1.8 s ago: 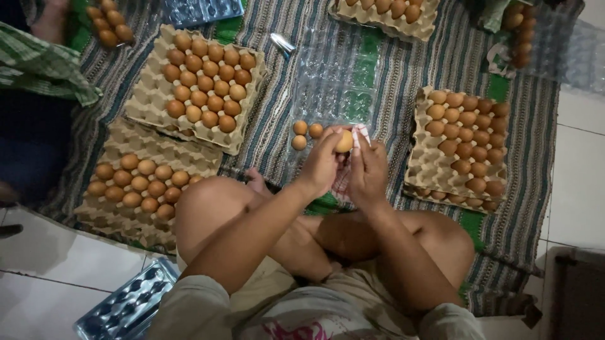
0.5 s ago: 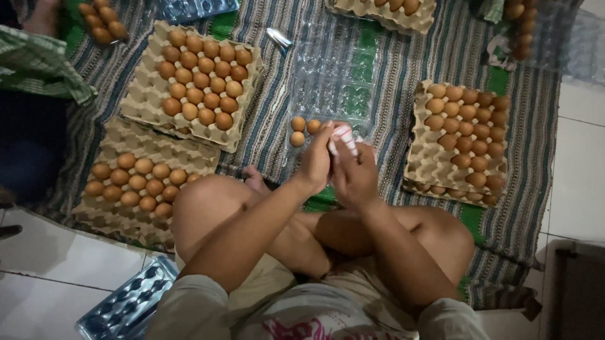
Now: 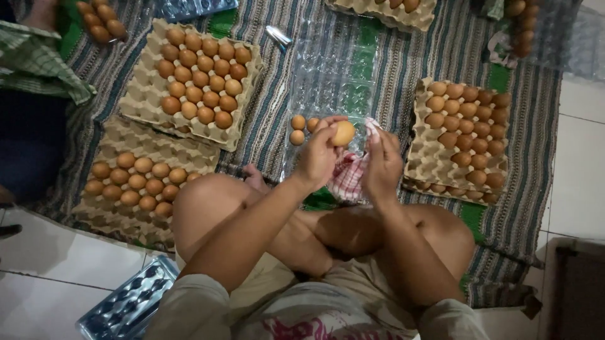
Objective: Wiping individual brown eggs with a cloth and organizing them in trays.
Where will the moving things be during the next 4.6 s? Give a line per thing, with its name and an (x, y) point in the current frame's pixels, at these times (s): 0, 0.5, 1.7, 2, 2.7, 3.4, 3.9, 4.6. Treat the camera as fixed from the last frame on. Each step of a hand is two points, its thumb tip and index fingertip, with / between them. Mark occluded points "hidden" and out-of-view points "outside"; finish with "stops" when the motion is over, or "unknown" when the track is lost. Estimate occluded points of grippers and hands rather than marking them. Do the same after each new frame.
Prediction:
red and white checked cloth: (352, 170) (358, 146) (353, 159) (357, 145) (350, 142) (360, 146) (356, 144) (352, 143)
left hand: (334, 126)/(345, 116) (323, 117)/(345, 119) (339, 122)/(350, 117) (335, 120)/(352, 119) (332, 120)/(354, 117) (332, 119)/(354, 118) (337, 119)/(354, 119) (333, 122)/(352, 118)
right hand: (379, 139)/(369, 128) (327, 139)/(327, 166) (365, 139)/(362, 123) (334, 163)/(328, 143) (345, 149)/(341, 132) (332, 140)/(334, 177) (346, 155)/(342, 136) (337, 158)/(334, 139)

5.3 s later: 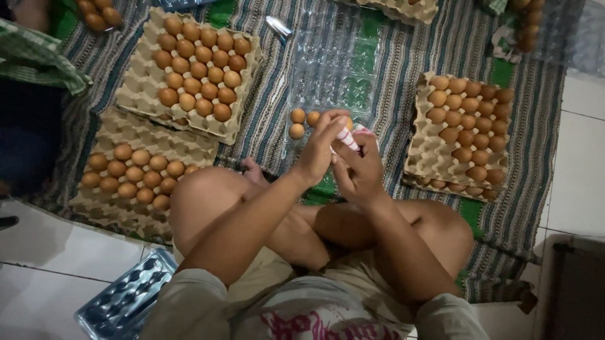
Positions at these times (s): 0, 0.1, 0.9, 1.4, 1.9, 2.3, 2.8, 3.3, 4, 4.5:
brown egg: (342, 125) (339, 122) (338, 131) (343, 133) (397, 112) (380, 111) (365, 123) (360, 123) (364, 123) (368, 123)
red and white checked cloth: (352, 140) (340, 160) (322, 181) (321, 183) (301, 160) (273, 142) (281, 151) (280, 145) (294, 152) (333, 158)
left hand: (343, 119)/(349, 112) (352, 125)/(345, 108) (341, 150)/(339, 118) (346, 162)/(339, 117) (312, 136)/(318, 94) (273, 112)/(273, 69) (282, 118)/(285, 76) (284, 117)/(287, 78) (302, 128)/(307, 91) (344, 137)/(337, 99)
right hand: (335, 157)/(331, 138) (338, 152)/(332, 142) (337, 146)/(348, 126) (344, 140)/(349, 123) (396, 118)/(396, 104) (372, 115)/(376, 105) (364, 130)/(364, 115) (361, 128)/(358, 122) (348, 129)/(349, 120) (326, 149)/(327, 134)

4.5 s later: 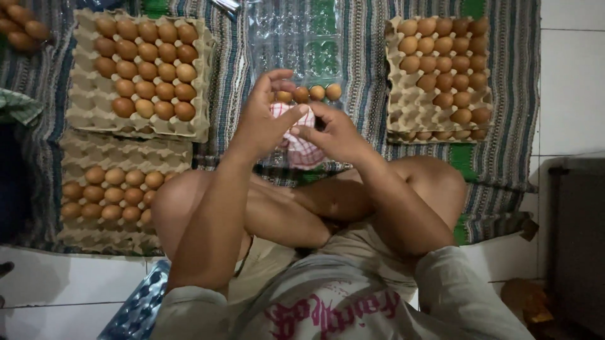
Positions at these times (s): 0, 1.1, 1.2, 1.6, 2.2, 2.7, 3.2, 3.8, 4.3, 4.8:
red and white checked cloth: (300, 137) (322, 131) (316, 131) (315, 129) (309, 140) (313, 128) (293, 127) (299, 123) stops
left hand: (305, 112)/(288, 73) (308, 94)/(316, 95) (319, 99)/(317, 96) (322, 117)/(313, 109) (326, 108)/(321, 108) (312, 98)/(320, 112) (289, 86)/(286, 80) (289, 94)/(300, 90) (297, 102)/(307, 90) (298, 102)/(308, 91)
right hand: (291, 130)/(288, 113) (315, 129)/(321, 120) (317, 127)/(325, 117) (325, 117)/(332, 106) (320, 119)/(323, 117) (349, 100)/(347, 97) (518, 51)/(509, 58) (425, 64)/(431, 65) (410, 64)/(416, 68) (418, 54)/(420, 67)

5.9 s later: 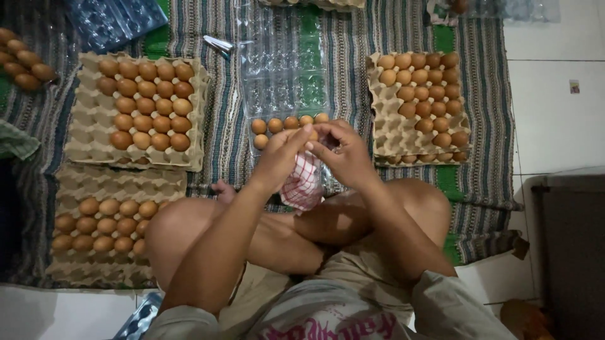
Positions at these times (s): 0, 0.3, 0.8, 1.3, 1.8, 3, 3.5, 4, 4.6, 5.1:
red and white checked cloth: (302, 179) (302, 173) (314, 164) (321, 145) (322, 152) (309, 156) (309, 158) (311, 162) (308, 135) (312, 132)
brown egg: (311, 136) (295, 135) (284, 137) (280, 133) (279, 137) (281, 135) (281, 135) (283, 131) stops
left hand: (317, 123)/(323, 140) (302, 116)/(306, 143) (299, 125)/(305, 140) (290, 119)/(294, 123) (300, 127)/(303, 130) (287, 125)/(300, 118) (285, 126)/(300, 118) (281, 126)/(297, 110) (287, 125)/(298, 120) (283, 121)/(301, 117)
right hand: (305, 144)/(310, 128) (304, 140)/(307, 123) (316, 142)/(316, 126) (323, 134)/(326, 125) (328, 139)/(336, 138) (308, 145)/(305, 122) (310, 144)/(301, 128) (321, 150)/(310, 142) (299, 152)/(292, 132) (316, 134)/(308, 115)

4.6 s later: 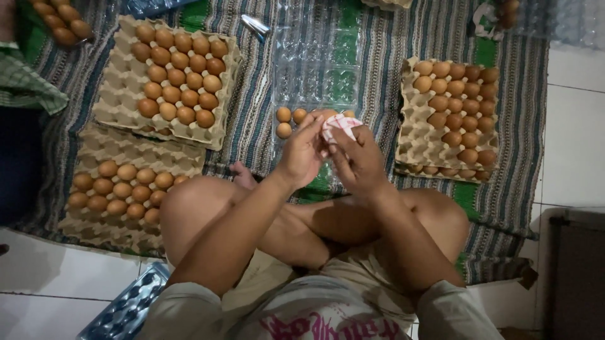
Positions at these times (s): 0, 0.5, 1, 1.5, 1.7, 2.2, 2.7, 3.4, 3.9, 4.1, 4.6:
red and white checked cloth: (341, 130) (346, 128) (339, 159) (340, 131) (339, 138) (339, 145) (336, 155) (335, 151) (343, 164) (338, 162) (334, 163)
left hand: (321, 117)/(332, 114) (318, 112)/(335, 111) (321, 114)/(337, 102) (318, 114)/(337, 100) (320, 119)/(339, 99) (322, 115)/(338, 102) stops
right hand: (329, 146)/(325, 124) (350, 130)/(344, 110) (351, 129)/(348, 113) (328, 148)/(326, 127) (344, 133)/(338, 121) (350, 129)/(345, 111) (349, 130)/(345, 110) (336, 140)/(340, 118) (352, 132)/(357, 120) (347, 131)/(343, 117) (349, 131)/(343, 113)

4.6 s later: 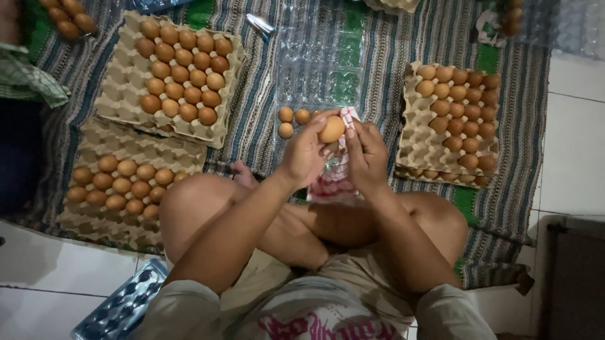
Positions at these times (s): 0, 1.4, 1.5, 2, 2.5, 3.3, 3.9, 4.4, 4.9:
red and white checked cloth: (337, 163) (338, 136) (342, 158) (340, 132) (340, 131) (337, 133) (348, 129) (346, 136) (344, 133)
left hand: (324, 117)/(340, 106) (320, 112)/(338, 106) (321, 112)/(339, 106) (320, 113)/(337, 116) (320, 112)/(336, 113) (315, 106)/(339, 111) (305, 103)/(340, 118) (322, 105)/(345, 121) (321, 109)/(339, 106)
right hand: (353, 132)/(348, 114) (337, 139)/(335, 121) (355, 129)/(349, 118) (331, 150)/(330, 128) (334, 146)/(333, 128) (334, 144)/(332, 121) (343, 138)/(342, 119) (325, 140)/(319, 165) (329, 149)/(327, 128)

